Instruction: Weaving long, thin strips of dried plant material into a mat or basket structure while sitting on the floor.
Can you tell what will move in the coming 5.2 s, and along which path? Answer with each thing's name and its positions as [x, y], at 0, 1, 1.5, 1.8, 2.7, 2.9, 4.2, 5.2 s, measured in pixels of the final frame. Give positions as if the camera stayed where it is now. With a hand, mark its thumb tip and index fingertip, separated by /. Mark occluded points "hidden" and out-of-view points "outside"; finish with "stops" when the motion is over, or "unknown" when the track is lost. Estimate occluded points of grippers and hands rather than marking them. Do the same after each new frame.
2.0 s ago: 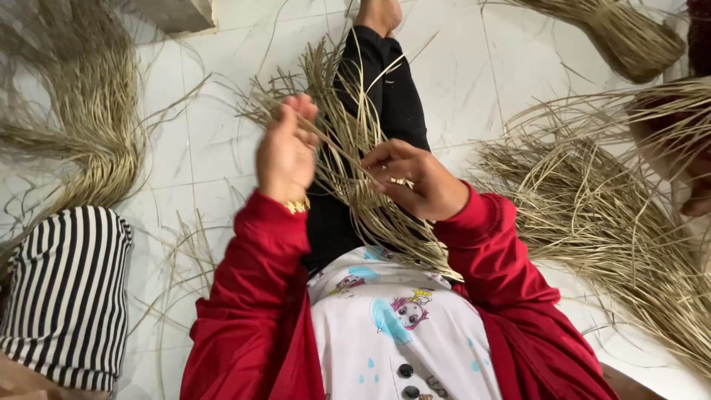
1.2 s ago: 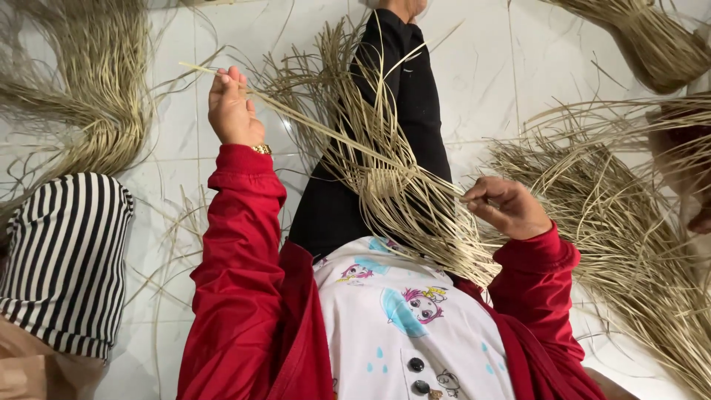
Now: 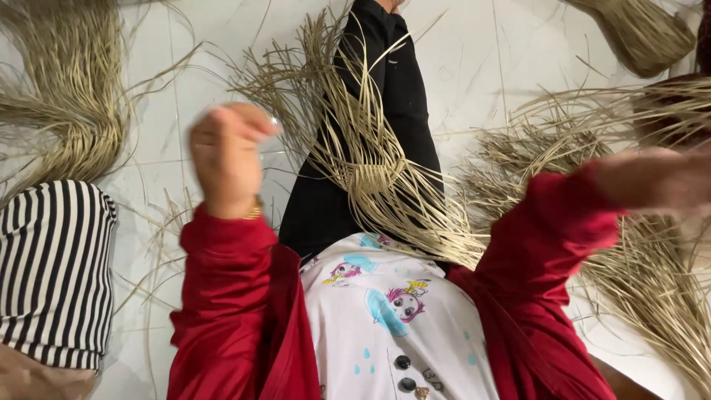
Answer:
long thin dried straw strip: hidden [364, 160] [397, 157] [446, 158] [351, 160] [351, 162] [365, 164] hidden
left hand: [227, 117]/[255, 144] [353, 158]/[352, 159] [349, 167]/[344, 169] [342, 171]/[338, 174] [349, 166]/[348, 164] [344, 165]/[348, 164] [359, 168]/[357, 167] [362, 171]/[368, 169]
right hand: [660, 133]/[655, 125] [376, 164]/[377, 166] [454, 150]/[456, 147] [582, 152]/[586, 160] [353, 161]/[352, 159] [358, 174]/[354, 173] [362, 157]/[364, 156] [377, 166]/[372, 162]

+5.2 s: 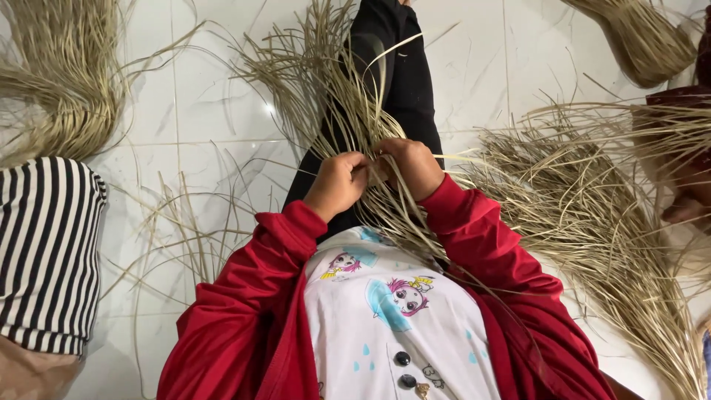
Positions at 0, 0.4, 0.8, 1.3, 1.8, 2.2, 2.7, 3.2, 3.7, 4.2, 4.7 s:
partly woven straw piece with long loose ends: [373, 164] [374, 165] [374, 164] [374, 165] [375, 163] [378, 164] [378, 161] [380, 161] [376, 157] [364, 150] [377, 159]
left hand: [367, 169]/[373, 168] [371, 170]/[375, 170] [370, 172]/[374, 170] [364, 173]/[368, 169] [373, 168]/[369, 169] [378, 171]/[374, 168] [381, 176]/[377, 169] [386, 161]/[378, 169] [371, 156]/[367, 156] [339, 102]/[334, 102] [294, 83]/[308, 115]
right hand: [382, 165]/[377, 161] [382, 169]/[379, 159] [378, 169]/[381, 168] [379, 165]/[380, 163] [380, 170]/[382, 171] [385, 173]/[386, 167] [389, 164]/[388, 160] [397, 174]/[399, 173] [389, 186]/[387, 163] [415, 253]/[416, 249] [541, 207]/[547, 223]

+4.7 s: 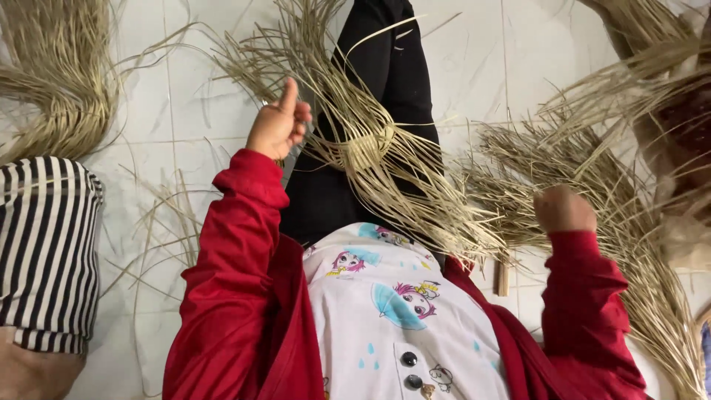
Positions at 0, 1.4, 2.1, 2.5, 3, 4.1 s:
left hand: [289, 82]/[305, 114] [311, 107]/[327, 106] [351, 159]/[347, 166] [347, 161]/[355, 157] [332, 153]/[335, 133] [335, 132]/[335, 121]
right hand: [542, 202]/[549, 218] [359, 217]/[376, 190] [443, 222]/[444, 230] [506, 156]/[503, 153] [498, 137]/[495, 134] [479, 68]/[479, 70]

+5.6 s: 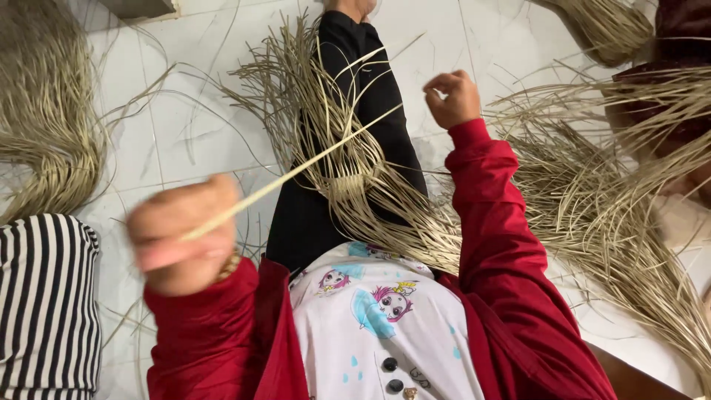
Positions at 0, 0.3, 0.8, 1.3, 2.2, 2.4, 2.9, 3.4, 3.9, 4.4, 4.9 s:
long thin dried straw strip: [311, 162] [322, 110] [353, 125] [100, 157] [354, 132] [343, 138] [354, 169] [313, 145] [327, 137] [337, 153] [346, 167]
left hand: [144, 257]/[196, 258] [274, 156]/[272, 125] [309, 131]/[312, 159] outside [347, 129]/[357, 130] [321, 118]/[323, 124] [336, 141]/[343, 138] [192, 95]/[181, 94] [171, 87]/[174, 82] [261, 99]/[272, 89] [343, 171]/[335, 163]
right hand: [431, 91]/[428, 92] [402, 122]/[393, 120] [400, 106]/[395, 104] [499, 78]/[498, 80] [361, 152]/[354, 152] [364, 159]/[357, 162] [364, 181]/[359, 183] [442, 204]/[434, 205] [479, 195]/[475, 190] [622, 102]/[609, 99] [363, 169]/[368, 171]

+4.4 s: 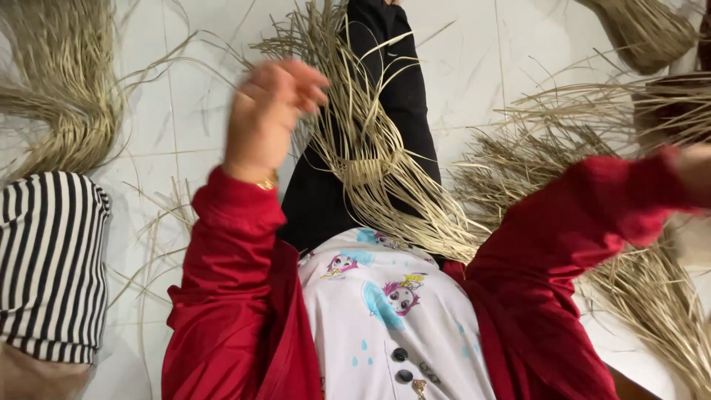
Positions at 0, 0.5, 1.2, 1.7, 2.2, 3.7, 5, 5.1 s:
long thin dried straw strip: [354, 143] [361, 159] [354, 158] [357, 165] [358, 167] hidden hidden hidden
left hand: [285, 81]/[298, 71] [358, 162]/[350, 153] [356, 164]/[354, 161] [354, 166]/[355, 165] [353, 165]/[354, 167] [363, 171]/[366, 171] [372, 173]/[373, 170] [371, 171]/[370, 170]
right hand: [653, 115]/[638, 110] [378, 162]/[383, 164] [359, 156]/[357, 152] [365, 179]/[361, 176] [358, 174]/[361, 168] [378, 168]/[372, 159] [386, 169]/[386, 167] [393, 165]/[388, 166]

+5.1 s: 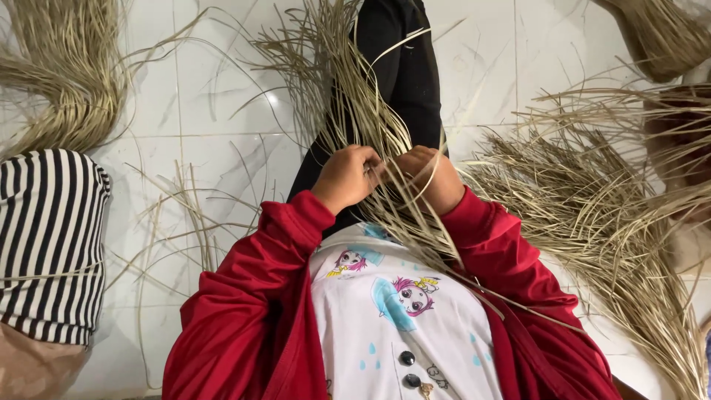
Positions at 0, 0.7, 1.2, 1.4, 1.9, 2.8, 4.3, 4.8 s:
left hand: [380, 168]/[378, 167] [377, 167]/[377, 166] [373, 161]/[375, 164] [378, 160]/[376, 157] [328, 74]/[312, 80] [363, 159]/[366, 163] [354, 139]/[357, 133] [332, 119]/[337, 117]
right hand: [402, 163]/[397, 164] [397, 173]/[393, 167] [385, 195]/[394, 185] [353, 209]/[368, 184] [459, 268]/[466, 278] [443, 223]/[445, 222] [482, 170]/[482, 171] [505, 156]/[502, 156]

